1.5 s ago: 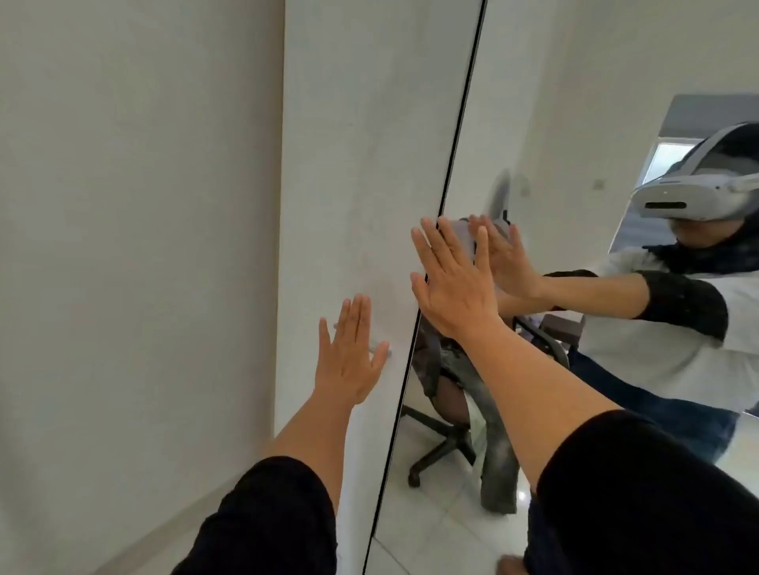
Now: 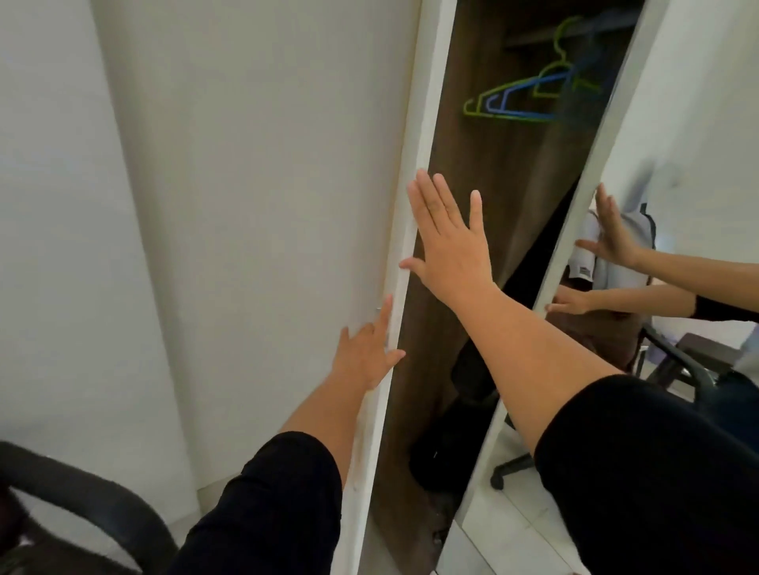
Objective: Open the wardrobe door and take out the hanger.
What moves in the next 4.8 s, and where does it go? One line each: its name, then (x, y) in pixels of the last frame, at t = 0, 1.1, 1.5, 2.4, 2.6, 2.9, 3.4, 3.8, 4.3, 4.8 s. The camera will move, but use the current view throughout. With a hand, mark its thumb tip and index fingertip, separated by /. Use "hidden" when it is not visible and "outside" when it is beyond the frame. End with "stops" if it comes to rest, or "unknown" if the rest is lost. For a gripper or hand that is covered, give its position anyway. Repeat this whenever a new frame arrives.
white wardrobe door: (400, 273) (318, 216) (321, 207) (376, 88) stops
left hand: (407, 345)/(389, 291) (228, 273)/(211, 220) (243, 256)/(226, 211) (354, 167)/(348, 132) (404, 140)/(400, 100) (449, 111)/(448, 71) (486, 96)/(495, 67) (496, 120)/(503, 84) (501, 125)/(512, 100) (492, 106)/(502, 98)
right hand: (396, 253)/(417, 178) (248, 196)/(244, 153) (267, 197)/(266, 167) (398, 133)/(408, 100) (448, 115)/(462, 80) (488, 103)/(503, 70) (510, 92)/(520, 71) (508, 102)/(520, 99) (511, 98)/(524, 102) (538, 127)/(556, 102)

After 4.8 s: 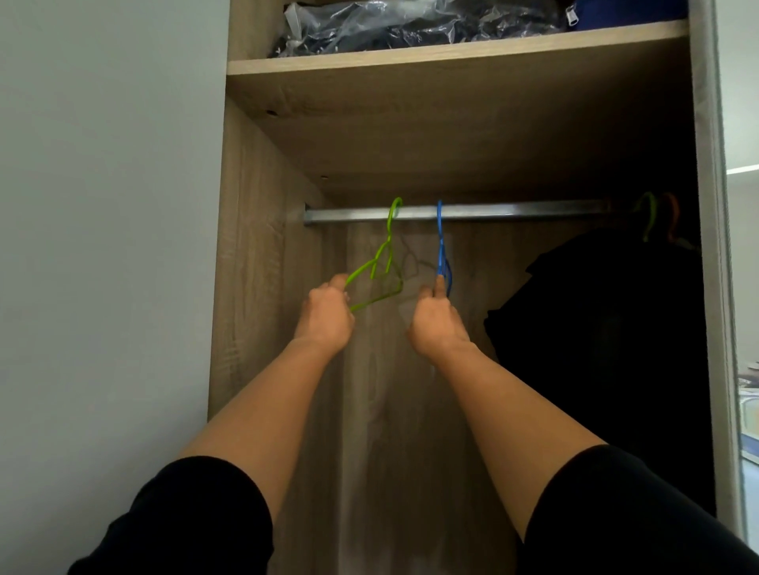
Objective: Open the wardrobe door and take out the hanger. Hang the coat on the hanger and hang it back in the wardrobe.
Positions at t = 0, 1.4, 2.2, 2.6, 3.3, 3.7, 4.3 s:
green plastic hanger: (382, 268) (286, 303) hidden hidden hidden hidden hidden
blue plastic hanger: (444, 275) (544, 279) hidden hidden hidden hidden hidden
left hand: (340, 294)/(347, 282) outside unknown
right hand: (425, 322)/(428, 288) (317, 267)/(353, 194) unknown

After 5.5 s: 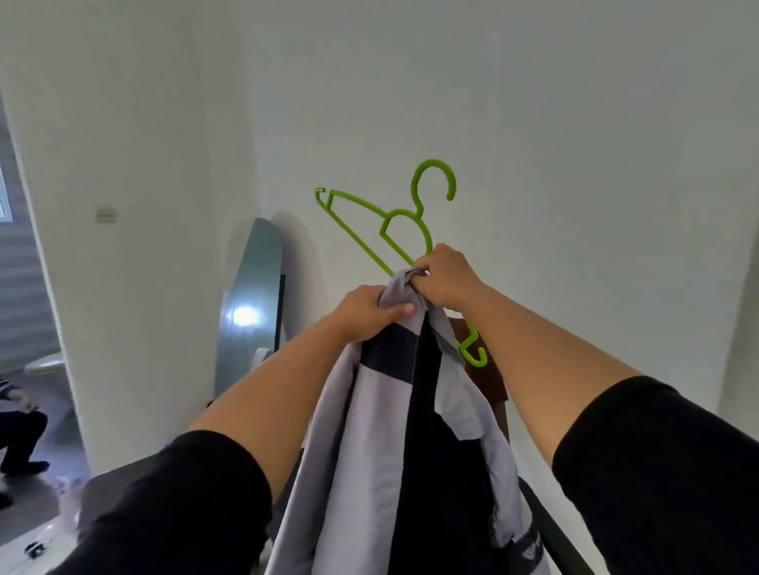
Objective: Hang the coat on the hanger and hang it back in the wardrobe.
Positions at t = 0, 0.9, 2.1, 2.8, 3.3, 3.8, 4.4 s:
green plastic hanger: (403, 243) (438, 257) (547, 303) (493, 323) (482, 311) (471, 318) (452, 323)
grey jacket with dark stripe: (403, 439) (439, 424) (426, 464) (459, 441) (434, 427) (440, 428) (450, 422)
left hand: (415, 308)/(400, 312) (421, 288)/(420, 293) (384, 309)/(375, 301) (468, 266)/(477, 268) (467, 275)/(471, 277) (458, 275)/(464, 279) (419, 281)/(447, 272)
right hand: (415, 274)/(420, 288) (442, 290)/(452, 297) (568, 288)/(560, 298) (506, 308)/(515, 315) (490, 292)/(500, 303) (492, 366)/(502, 361) (518, 280)/(537, 300)

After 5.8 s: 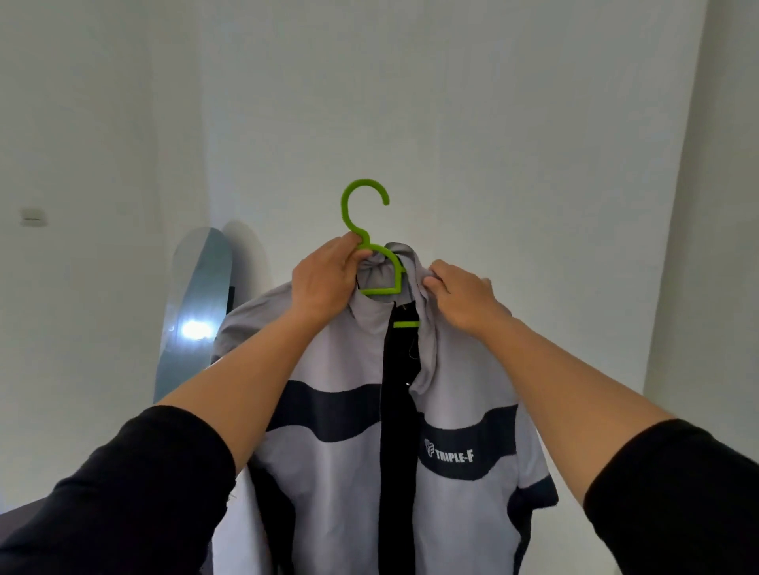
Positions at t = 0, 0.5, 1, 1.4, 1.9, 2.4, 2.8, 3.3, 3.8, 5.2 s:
green plastic hanger: (379, 285) (392, 289) (399, 296) (409, 322) (385, 307) (376, 307) (406, 314) (431, 310) (537, 292) outside
grey jacket with dark stripe: (391, 421) (405, 422) (419, 424) (411, 457) (391, 453) (386, 446) (394, 456) (414, 460) (483, 450) outside
left hand: (362, 244)/(357, 247) (371, 256)/(368, 238) (365, 260)/(359, 276) (378, 273)/(371, 283) (340, 259)/(338, 275) (337, 264)/(334, 281) (318, 281)/(318, 295) (382, 299)/(365, 266) (463, 254)/(458, 264) outside
right hand: (431, 275)/(434, 290) (439, 267)/(439, 284) (443, 259)/(448, 282) (439, 270)/(441, 284) (468, 311)/(477, 313) (405, 257)/(406, 278) (438, 282)/(438, 287) (465, 275)/(468, 284) (579, 303)/(577, 240) outside

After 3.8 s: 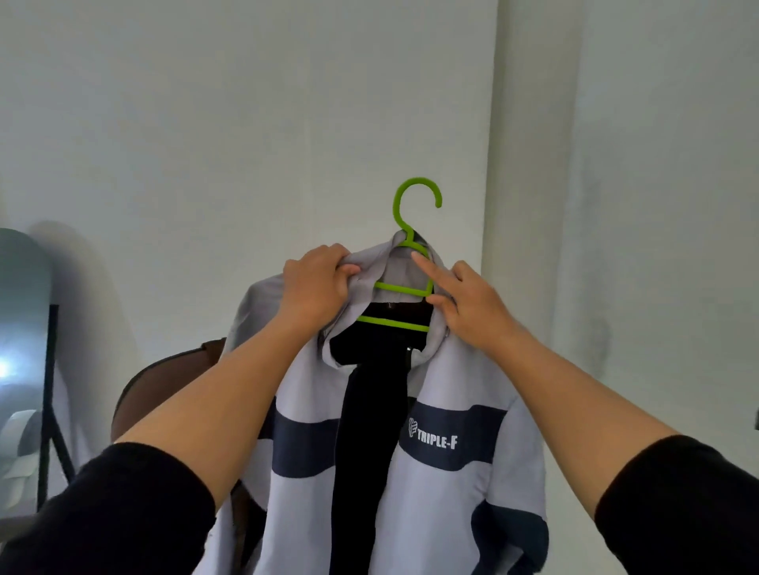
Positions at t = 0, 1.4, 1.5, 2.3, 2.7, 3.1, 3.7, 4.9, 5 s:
green plastic hanger: (403, 285) outside outside outside outside outside outside outside outside
grey jacket with dark stripe: (374, 415) (752, 415) (750, 408) outside outside outside outside outside outside
left hand: (346, 257)/(342, 265) (753, 255)/(738, 253) outside outside outside outside outside outside outside
right hand: (431, 290)/(427, 245) outside outside outside outside outside outside outside outside

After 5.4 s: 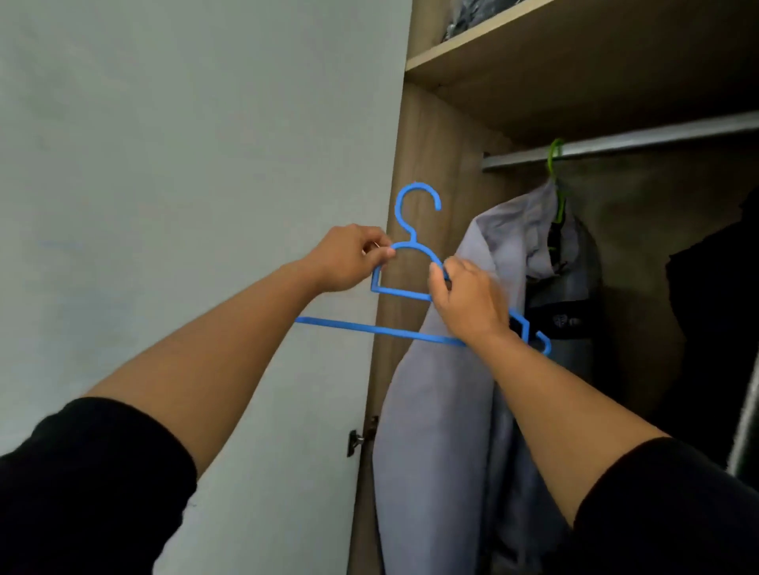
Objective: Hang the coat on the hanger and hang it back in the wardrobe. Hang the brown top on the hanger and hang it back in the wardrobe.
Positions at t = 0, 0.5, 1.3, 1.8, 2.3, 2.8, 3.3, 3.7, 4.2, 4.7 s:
blue plastic hanger: (409, 286) (135, 367) hidden hidden hidden hidden hidden hidden hidden hidden
left hand: (394, 247)/(391, 257) (84, 295)/(93, 308) unknown
right hand: (435, 262)/(445, 283) (201, 314)/(232, 352) unknown

